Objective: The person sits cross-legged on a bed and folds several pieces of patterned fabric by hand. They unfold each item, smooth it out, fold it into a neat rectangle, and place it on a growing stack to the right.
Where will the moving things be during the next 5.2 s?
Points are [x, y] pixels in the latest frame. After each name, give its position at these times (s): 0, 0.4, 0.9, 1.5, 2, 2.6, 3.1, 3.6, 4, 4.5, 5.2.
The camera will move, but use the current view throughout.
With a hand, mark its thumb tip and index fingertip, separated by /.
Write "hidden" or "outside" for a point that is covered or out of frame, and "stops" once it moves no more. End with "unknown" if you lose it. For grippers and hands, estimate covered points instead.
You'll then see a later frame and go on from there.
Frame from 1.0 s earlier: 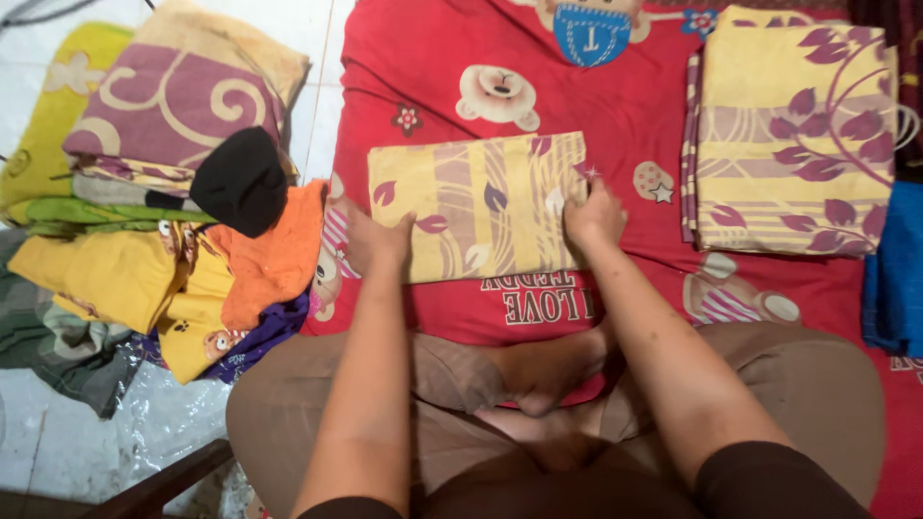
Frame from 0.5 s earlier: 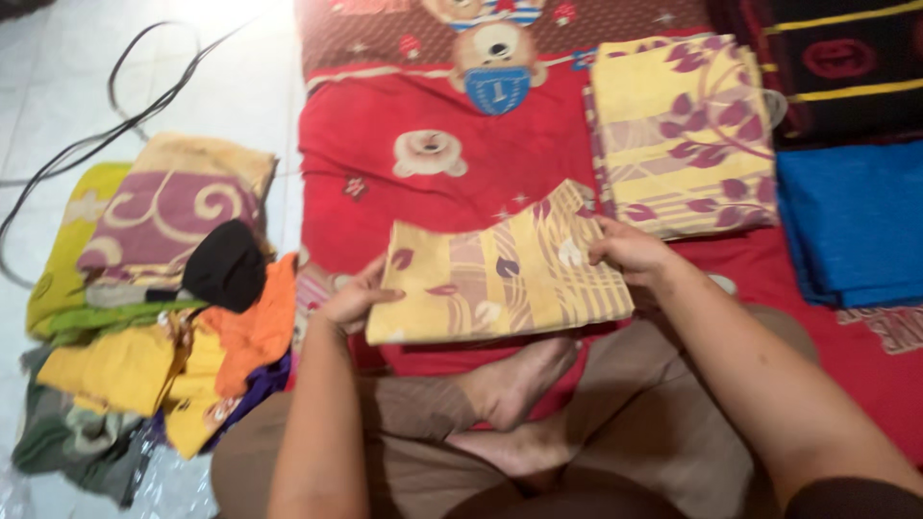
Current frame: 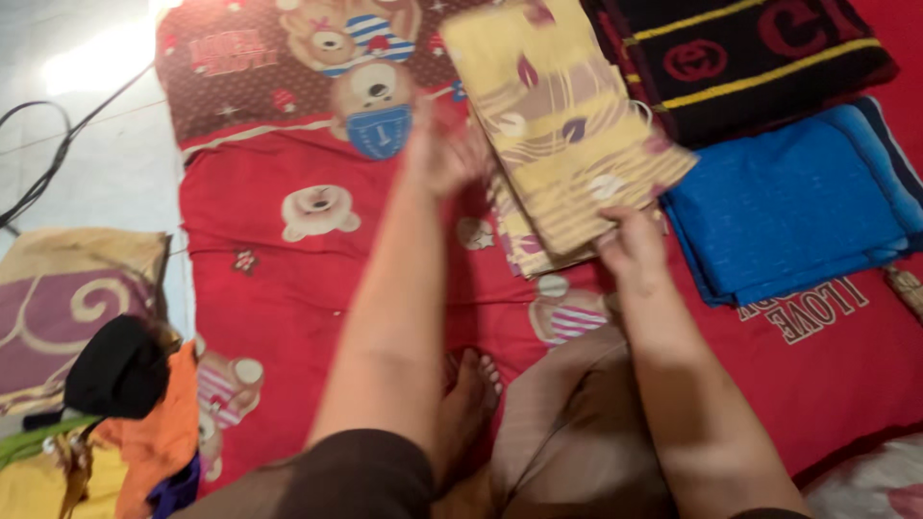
yellow leaf-patterned cloth: [562, 123] [564, 150] [552, 163] [546, 164] [560, 166] stops
orange cloth: [156, 432] [156, 432] [156, 432] [156, 432] [156, 432] [156, 432] [149, 450] [96, 471] [364, 427] [356, 397] [345, 325]
left hand: [424, 97]/[464, 113] [517, 168]/[488, 145] [509, 186]/[474, 158] [527, 167]/[501, 133] [479, 333]/[472, 276] [108, 477]/[92, 459] [145, 499]/[132, 508] [90, 498]/[75, 459] [293, 485]/[273, 429] [237, 399]/[213, 398] [274, 420]/[286, 412]
right hand: [602, 213]/[622, 166] [648, 189]/[639, 183] [661, 200]/[694, 174] [561, 175]/[585, 128] [530, 211]/[542, 171] [251, 435]/[234, 432] [181, 498]/[167, 494] [148, 481]/[119, 421] [338, 391]/[327, 377] [397, 411]/[385, 361] [466, 351]/[447, 312]

